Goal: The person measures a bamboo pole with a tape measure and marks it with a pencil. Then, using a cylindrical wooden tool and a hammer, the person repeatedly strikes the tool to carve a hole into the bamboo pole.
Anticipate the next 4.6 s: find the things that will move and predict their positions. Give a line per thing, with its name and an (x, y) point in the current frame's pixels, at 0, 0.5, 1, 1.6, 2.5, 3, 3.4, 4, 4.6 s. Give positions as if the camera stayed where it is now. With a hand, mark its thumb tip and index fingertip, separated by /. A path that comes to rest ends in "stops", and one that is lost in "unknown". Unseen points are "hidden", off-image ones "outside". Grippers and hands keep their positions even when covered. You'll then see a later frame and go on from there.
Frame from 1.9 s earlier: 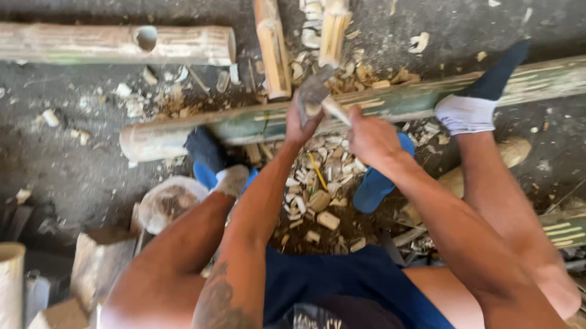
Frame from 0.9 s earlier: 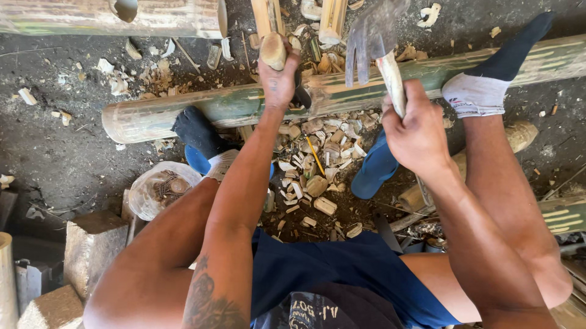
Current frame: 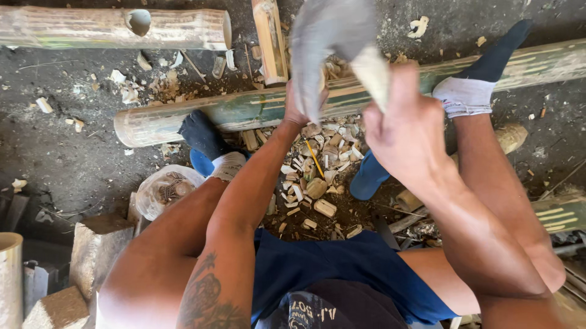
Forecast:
claw hammer with wooden handle: (368, 66) (390, 81) (399, 77) (381, 102) (380, 103) (373, 72) (351, 67) (358, 97) (360, 88)
chisel with cylindrical wooden handle: (304, 78) (316, 85) (320, 88) (317, 84) (316, 67) (314, 77) (317, 89) (318, 89) (273, 60)
left hand: (331, 88)/(321, 66) (333, 101)/(330, 74) (336, 105)/(331, 77) (327, 86)/(317, 73) (333, 68)/(327, 53) (336, 85)/(326, 72) (335, 98)/(327, 71) (330, 98)/(321, 84) (290, 40)/(267, 30)
right hand: (381, 107)/(394, 89) (379, 119)/(391, 101) (374, 113)/(381, 99) (386, 132)/(391, 122) (380, 134)/(380, 128) (380, 114)/(385, 102) (375, 108)/(382, 95) (368, 129)/(373, 115) (365, 120)/(364, 114)

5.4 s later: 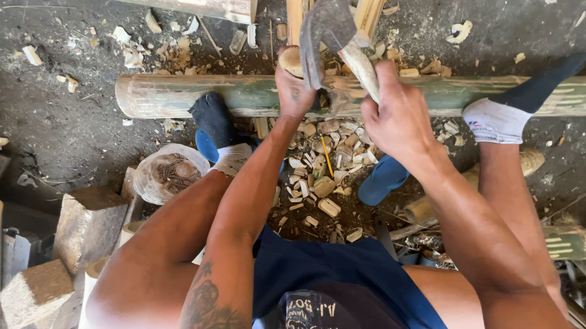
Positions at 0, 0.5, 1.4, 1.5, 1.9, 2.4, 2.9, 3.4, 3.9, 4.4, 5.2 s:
claw hammer with wooden handle: (354, 60) (331, 52) (375, 85) (353, 106) (389, 107) (410, 106) (377, 83) (359, 90) (352, 105) (379, 88) (353, 76)
chisel with cylindrical wooden handle: (296, 69) (301, 76) (308, 101) (311, 99) (352, 104) (351, 65) (350, 83) (326, 94) (309, 81) (322, 68) (316, 84)
left hand: (321, 65)/(303, 54) (319, 72)/(307, 63) (338, 103)/(327, 91) (342, 113)/(333, 97) (358, 113)/(367, 92) (366, 75)/(369, 53) (364, 89)/(364, 65) (343, 95)/(339, 82) (322, 74)/(317, 64) (342, 72)/(330, 54) (343, 86)/(333, 77)
right hand: (374, 98)/(377, 82) (358, 91)/(363, 70) (379, 118)/(385, 104) (373, 134)/(377, 120) (389, 138)/(389, 129) (403, 139)/(403, 133) (395, 118)/(403, 102) (385, 117)/(389, 96) (366, 137)/(373, 120) (377, 112)/(384, 101) (373, 105)/(376, 78)

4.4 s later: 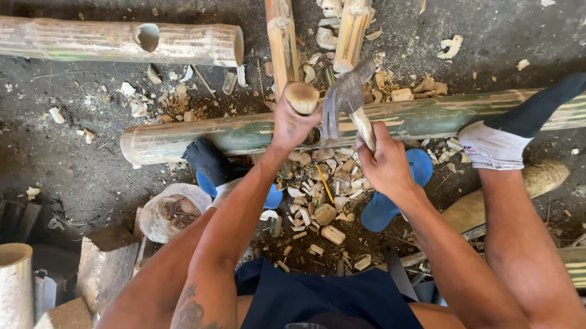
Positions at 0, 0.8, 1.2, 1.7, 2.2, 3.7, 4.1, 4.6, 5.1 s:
claw hammer with wooden handle: (359, 117) (322, 115) (350, 104) (376, 114) (329, 132) (379, 180) (323, 204) (319, 181) (306, 207)
chisel with cylindrical wooden handle: (302, 101) (301, 115) (299, 119) (316, 97) (314, 128) (316, 174) (315, 170) (319, 152) (316, 142)
left hand: (322, 103)/(308, 87) (327, 115)/(317, 107) (324, 126)/(317, 113) (338, 109)/(327, 89) (322, 114)/(318, 105) (308, 181)/(327, 173) (314, 178)/(327, 160) (306, 168)/(317, 152) (312, 160)/(326, 133)
right hand: (359, 141)/(366, 130) (345, 141)/(345, 115) (357, 144)/(362, 128) (381, 151)/(383, 142) (353, 159)/(358, 143) (377, 193)/(392, 190) (324, 218)/(345, 210) (315, 203)/(338, 194) (318, 217)/(340, 202)

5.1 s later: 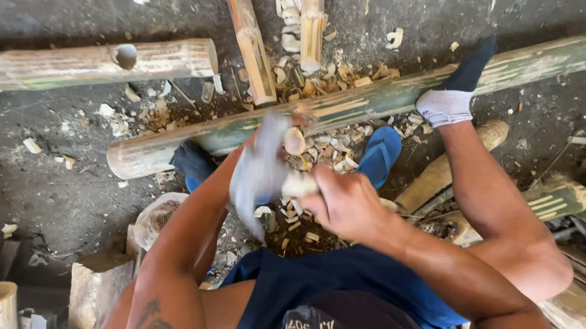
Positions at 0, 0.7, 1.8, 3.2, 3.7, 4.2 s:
claw hammer with wooden handle: (293, 185) (312, 135) (360, 140) (308, 213) (315, 204) (311, 212)
chisel with cylindrical wooden handle: (295, 139) (297, 140) (279, 118) (300, 165) (297, 166) (294, 164)
left hand: (293, 156)/(303, 129) (300, 145)/(303, 126) (282, 135)/(288, 110) (298, 174)/(309, 156) (298, 175)/(308, 157) (300, 170)/(301, 156)
right hand: (305, 190)/(322, 177) (322, 148)/(333, 146) (363, 148)/(369, 159) (310, 225)/(331, 210) (318, 217)/(334, 203) (316, 223)/(334, 209)

